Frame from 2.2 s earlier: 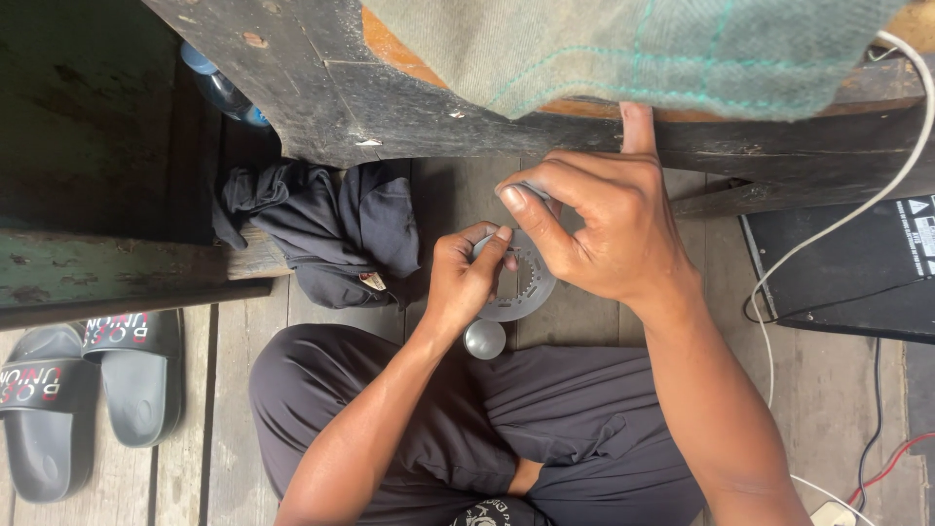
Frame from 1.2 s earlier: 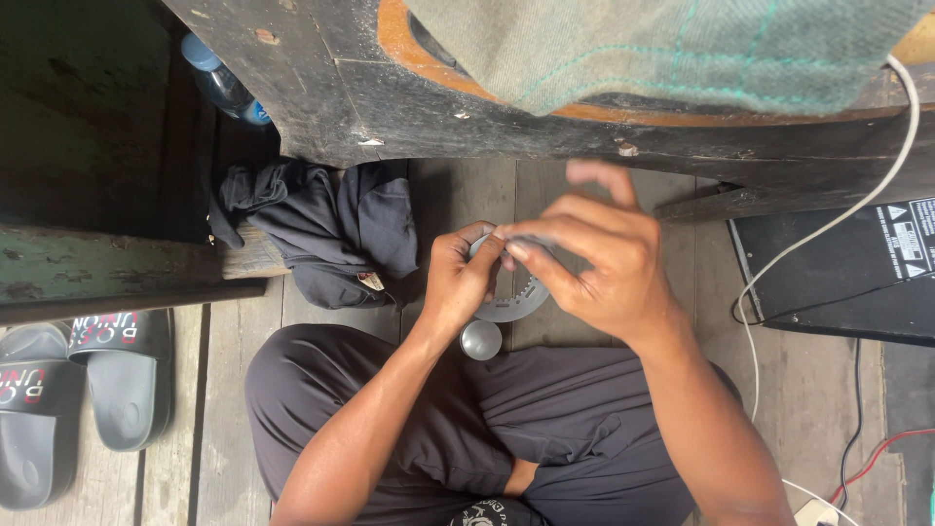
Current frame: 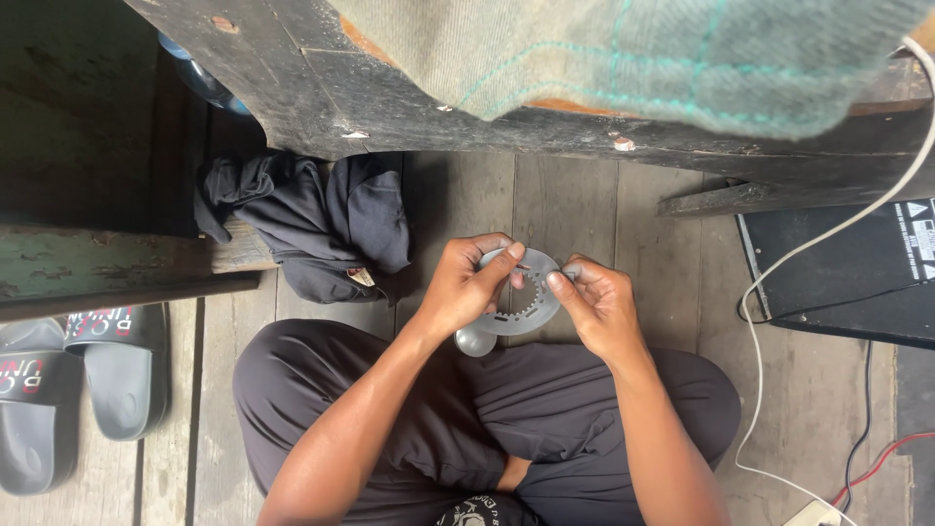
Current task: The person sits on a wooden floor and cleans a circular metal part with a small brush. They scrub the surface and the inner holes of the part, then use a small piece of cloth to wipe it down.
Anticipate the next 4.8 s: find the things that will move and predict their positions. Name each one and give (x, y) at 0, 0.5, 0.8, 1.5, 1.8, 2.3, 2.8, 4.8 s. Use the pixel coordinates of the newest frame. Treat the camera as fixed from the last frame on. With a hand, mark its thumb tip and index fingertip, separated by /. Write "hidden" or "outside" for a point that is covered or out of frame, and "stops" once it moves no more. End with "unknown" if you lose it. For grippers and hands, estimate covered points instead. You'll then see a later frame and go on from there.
round slotted metal disc: (516, 291) (516, 296) (519, 300) (540, 283) (559, 266) (556, 243) (554, 261) (547, 268)
small grey piece of abrasive cloth: (568, 273) (568, 275) (569, 282) (600, 271) (621, 263) (616, 261) (619, 258) (611, 266)
left hand: (519, 249)/(526, 276) (516, 252)/(524, 278) (523, 255)/(529, 285) (436, 187)/(435, 157) (383, 239)/(357, 202) (364, 211)/(360, 206) (378, 214)/(365, 211) (584, 42)/(546, 34)
right hand: (552, 276)/(559, 301) (560, 275)/(575, 310) (549, 278)/(566, 310) (591, 270)/(590, 299) (609, 259)/(607, 289) (605, 256)/(592, 277) (607, 254)/(600, 282) (600, 265)/(595, 294)

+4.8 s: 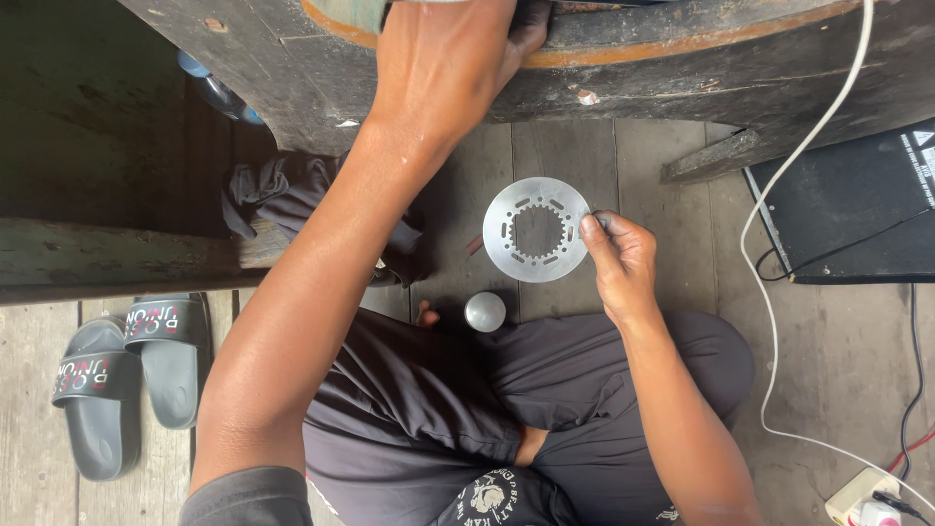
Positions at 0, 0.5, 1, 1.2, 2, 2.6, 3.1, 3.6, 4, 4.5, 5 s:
round slotted metal disc: (536, 229) (534, 230) (544, 231) (521, 231) (518, 255) (507, 253) (505, 257) (511, 258) (521, 268) (508, 254) (488, 244)
small grey piece of abrasive cloth: (598, 221) (595, 221) (603, 224) (581, 228) (561, 230) (552, 230) (555, 232) (556, 231) (562, 234) (558, 227) (541, 225)
left hand: (532, 4)/(496, 1) (508, 17)/(476, 22) (529, 175)/(503, 150) (507, 201)/(525, 235) (520, 220)/(511, 262) (508, 212)/(504, 254) (508, 217)/(502, 256) (513, 224)/(501, 262) (532, 234)/(514, 272) (502, 223)/(499, 264) (469, 199)/(480, 246)
right hand: (586, 221)/(585, 250) (584, 222)/(584, 251) (591, 221)/(591, 251) (564, 224)/(565, 255) (546, 223)/(544, 246) (535, 232)/(527, 245) (538, 229)/(525, 244) (538, 227)/(535, 257) (543, 232)/(542, 259) (537, 223)/(523, 240) (521, 233)/(503, 213)

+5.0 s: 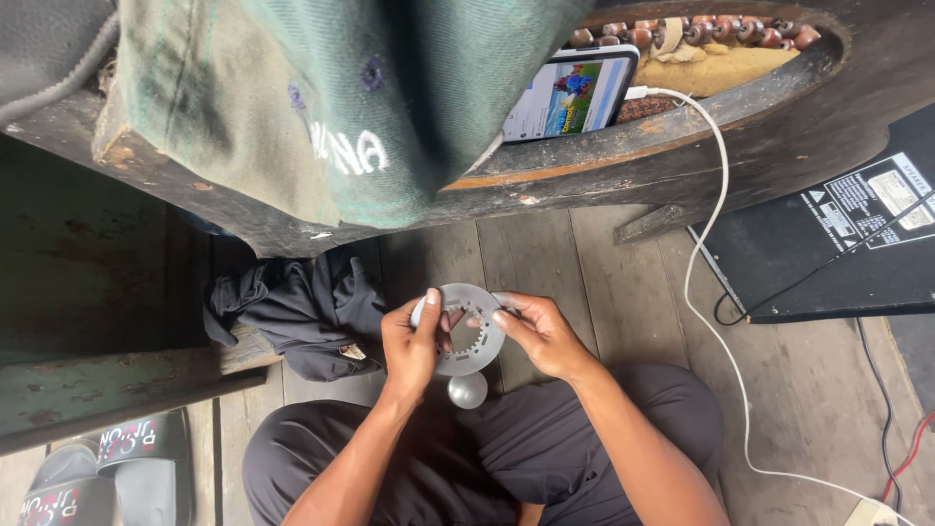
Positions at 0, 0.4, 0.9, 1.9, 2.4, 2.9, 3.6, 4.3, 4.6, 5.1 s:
round slotted metal disc: (459, 329) (456, 316) (452, 317) (461, 321) (468, 327) (468, 326) (467, 327) (470, 331) (460, 378) (424, 429)
small grey piece of abrasive cloth: (505, 307) (504, 298) hidden hidden (523, 303) (520, 308) (518, 311) (521, 338) (514, 380) (548, 441)
left hand: (437, 290)/(452, 331) (418, 288)/(446, 324) (416, 289)/(442, 323) (423, 295)/(448, 331) (442, 300)/(459, 339) (446, 299)/(459, 339) (440, 300)/(458, 339) (447, 318)/(464, 297) (412, 379)/(473, 326) (370, 416)/(437, 355)
right hand: (487, 315)/(469, 299) (495, 311)/(496, 278) (472, 342)/(477, 322) (477, 336)/(484, 315) (513, 306)/(518, 337) (506, 310)/(510, 336) (502, 313)/(509, 340) (506, 337)/(499, 356) (501, 383)/(496, 401) (542, 452)/(534, 423)

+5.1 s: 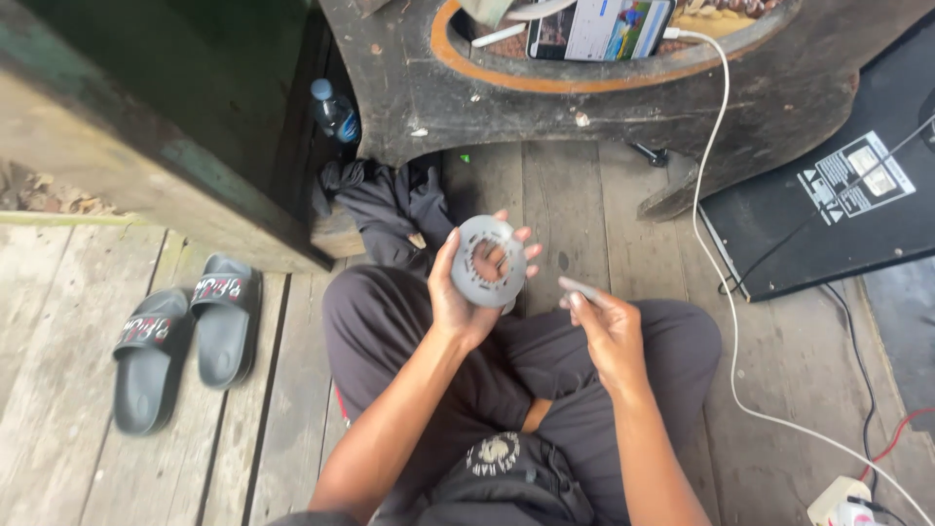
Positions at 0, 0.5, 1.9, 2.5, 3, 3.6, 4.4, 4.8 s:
round slotted metal disc: (486, 262) (541, 336) (484, 180) (474, 194) stops
small grey piece of abrasive cloth: (577, 291) (684, 344) (542, 229) (525, 261) (538, 242) (533, 246) (522, 252) (539, 241)
left hand: (454, 233)/(504, 213) (497, 287)/(572, 253) (444, 151)/(510, 131) (430, 174)/(499, 147) (433, 178)/(498, 148) (426, 183)/(488, 145) stops
right hand: (572, 297)/(568, 278) (661, 341)/(667, 324) (533, 212)/(531, 221) (513, 260)/(519, 255) (526, 233)/(530, 227) (529, 232)/(523, 231) (522, 252)/(512, 248) (537, 220)/(527, 228)

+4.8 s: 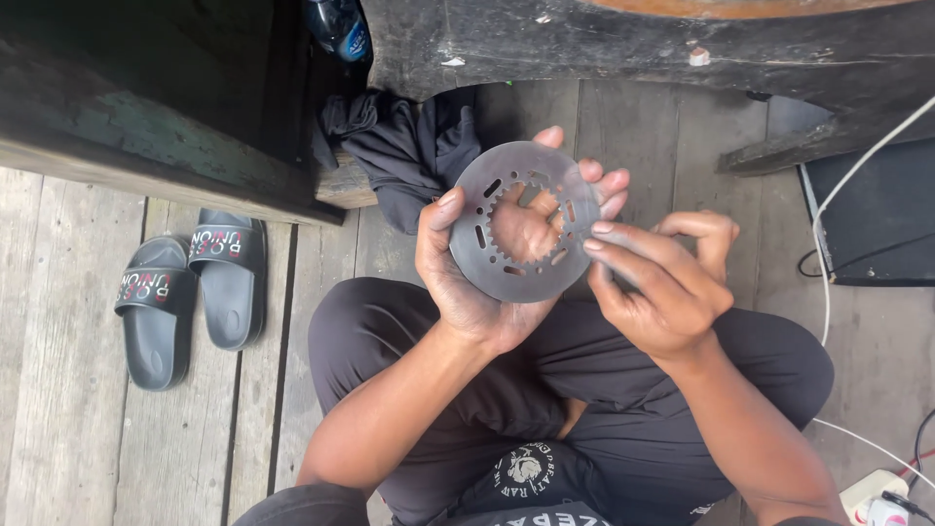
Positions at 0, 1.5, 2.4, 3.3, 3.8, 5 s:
round slotted metal disc: (524, 221) (548, 226) (542, 223) (515, 226) (525, 229) (524, 226)
small grey piece of abrasive cloth: (606, 263) (564, 279) (560, 276) (548, 265) (568, 265) (545, 270)
left hand: (455, 195)/(556, 140) (482, 190)/(574, 154) (481, 183)/(571, 155) (450, 189)/(542, 156) (462, 189)/(553, 161) (461, 187)/(550, 160)
right hand: (605, 232)/(591, 244) (582, 280)/(560, 279) (579, 283)/(555, 279) (575, 270)/(540, 262) (595, 245)/(560, 240) (568, 284)/(537, 269)

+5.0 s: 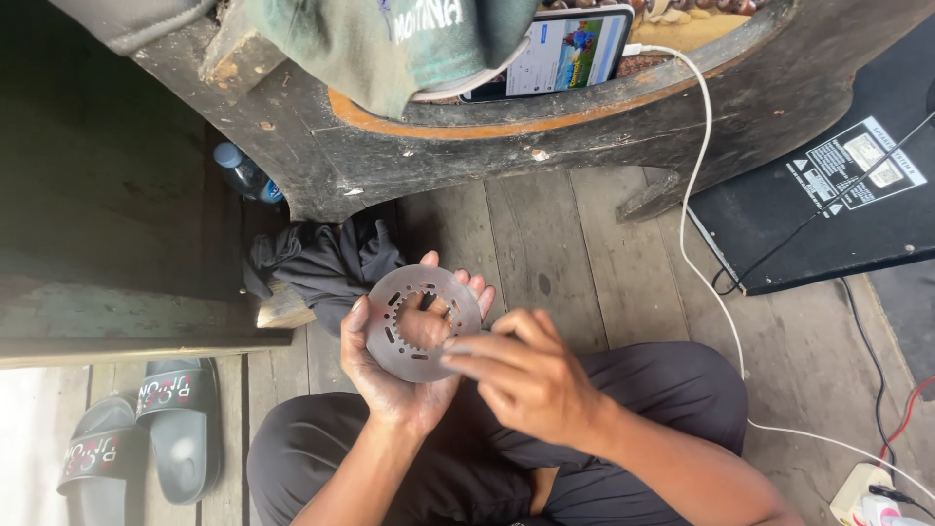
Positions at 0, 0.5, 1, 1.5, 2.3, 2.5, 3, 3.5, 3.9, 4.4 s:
small grey piece of abrasive cloth: (454, 355) (464, 348) (451, 351) (462, 339) (449, 340) (432, 371) (469, 336) (451, 373) (465, 351) (447, 380)
left hand: (357, 304)/(433, 263) (357, 305)/(431, 263) (356, 303)/(431, 264) (353, 308)/(423, 266) (347, 311)/(416, 267) (346, 308)/(415, 271) (362, 306)/(430, 272) stops
right hand: (480, 362)/(445, 357) (488, 346)/(455, 338) (478, 358)/(445, 351) (477, 342)/(452, 335) (481, 353)/(444, 341) (459, 386)/(426, 377) (494, 336)/(460, 329) (467, 391)/(449, 379) (488, 359)/(460, 356) (471, 390)/(442, 386)

